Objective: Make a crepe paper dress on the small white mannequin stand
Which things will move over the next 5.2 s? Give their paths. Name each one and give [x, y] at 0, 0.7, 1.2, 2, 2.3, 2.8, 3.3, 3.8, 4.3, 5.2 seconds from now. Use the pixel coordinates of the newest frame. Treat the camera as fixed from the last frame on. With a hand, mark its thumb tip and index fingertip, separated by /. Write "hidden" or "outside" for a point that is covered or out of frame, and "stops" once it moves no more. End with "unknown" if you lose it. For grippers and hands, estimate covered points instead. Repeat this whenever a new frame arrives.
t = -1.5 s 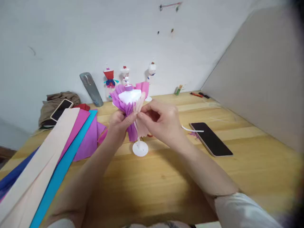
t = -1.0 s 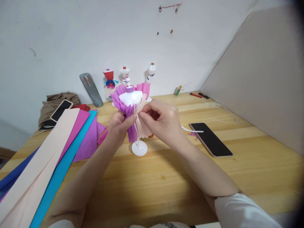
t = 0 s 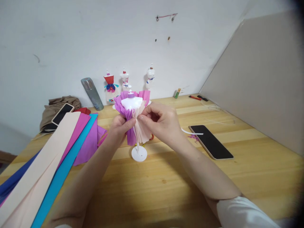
white mannequin stand with purple, peach and pink crepe paper dress: [134, 122] [135, 122] [135, 122] [135, 122] [132, 121] [132, 121] [133, 121] [130, 119] [129, 118] [128, 120]
left hand: [137, 118]/[140, 114] [138, 119]/[141, 114] [138, 119]/[141, 114] [136, 119]/[140, 114] [133, 117]/[137, 113] [134, 116]/[136, 114] [135, 118]/[137, 114] [133, 115]/[133, 111] [131, 116]/[133, 111] [129, 117]/[131, 112]
right hand: [141, 115]/[144, 121] [143, 114]/[144, 120] [145, 115]/[147, 121] [141, 113]/[143, 120] [145, 110]/[145, 112] [141, 116]/[137, 120] [140, 116]/[138, 122] [133, 115]/[136, 116] [134, 116]/[131, 117] [134, 114]/[135, 113]

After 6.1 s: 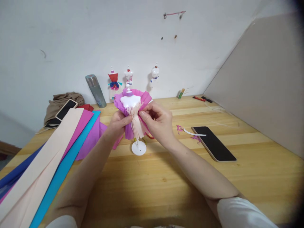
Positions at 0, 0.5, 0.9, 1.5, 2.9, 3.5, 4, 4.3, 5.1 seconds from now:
right hand: [140, 112]/[140, 115] [142, 111]/[144, 116] [141, 113]/[145, 117] [143, 114]/[147, 117] [142, 114]/[147, 117] [144, 113]/[147, 117] [142, 114]/[146, 117] stops

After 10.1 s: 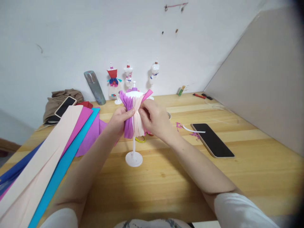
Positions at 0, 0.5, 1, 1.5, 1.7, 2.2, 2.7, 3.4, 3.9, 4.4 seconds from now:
white mannequin stand with purple, peach and pink crepe paper dress: [134, 116] [131, 113] [131, 112] [130, 112] [131, 114] [124, 114] [114, 106] [111, 105] [107, 103] [117, 108]
scissors with yellow and red handles: [143, 136] [143, 136] [143, 136] [143, 136] [143, 136] [143, 136] [138, 130] [139, 130] [149, 129] [149, 130]
left hand: [139, 108]/[141, 108] [137, 108]/[136, 109] [136, 110]/[131, 116] [134, 107]/[132, 109] [134, 108]/[134, 105] [124, 110]/[128, 106] [110, 94]/[116, 92] [105, 94]/[113, 88] [101, 94]/[110, 87] [114, 97]/[120, 95]
right hand: [141, 109]/[141, 114] [139, 111]/[138, 116] [139, 112]/[138, 120] [139, 114]/[133, 116] [139, 113]/[132, 113] [144, 108]/[141, 109] [144, 138]/[142, 132] [142, 133]/[138, 128] [149, 141]/[143, 129] [145, 139]/[143, 130]

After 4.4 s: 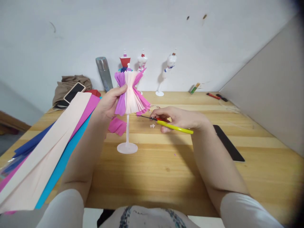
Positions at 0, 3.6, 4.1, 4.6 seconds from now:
white mannequin stand with purple, peach and pink crepe paper dress: [129, 97] [135, 108] [136, 108] [128, 94]
scissors with yellow and red handles: [162, 122] [166, 125] [166, 126] [155, 122]
left hand: [127, 85]/[134, 83] [139, 96]/[142, 98] [141, 97]/[144, 99] [129, 83]/[131, 83]
right hand: [157, 131]/[153, 123] [159, 133]/[159, 130] [155, 132]/[161, 130] [156, 125]/[155, 125]

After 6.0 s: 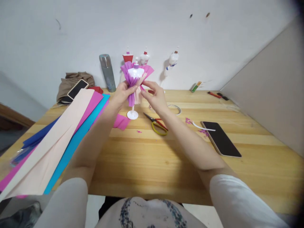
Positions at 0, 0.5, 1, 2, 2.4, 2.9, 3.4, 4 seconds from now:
white mannequin stand with purple, peach and pink crepe paper dress: [135, 87] [134, 109] [139, 127] [139, 129] [139, 129] [139, 129] [139, 118] [139, 102]
left hand: [138, 86]/[138, 82] [134, 100]/[138, 99] [140, 117]/[143, 117] [140, 119]/[144, 117] [142, 118]/[145, 118] [140, 114]/[147, 116] [142, 109]/[145, 111] [144, 95]/[142, 94]
right hand: [141, 91]/[140, 83] [142, 103]/[139, 105] [142, 119]/[148, 125] [141, 118]/[149, 126] [141, 121]/[149, 126] [141, 121]/[148, 127] [142, 112]/[142, 115] [140, 94]/[139, 96]

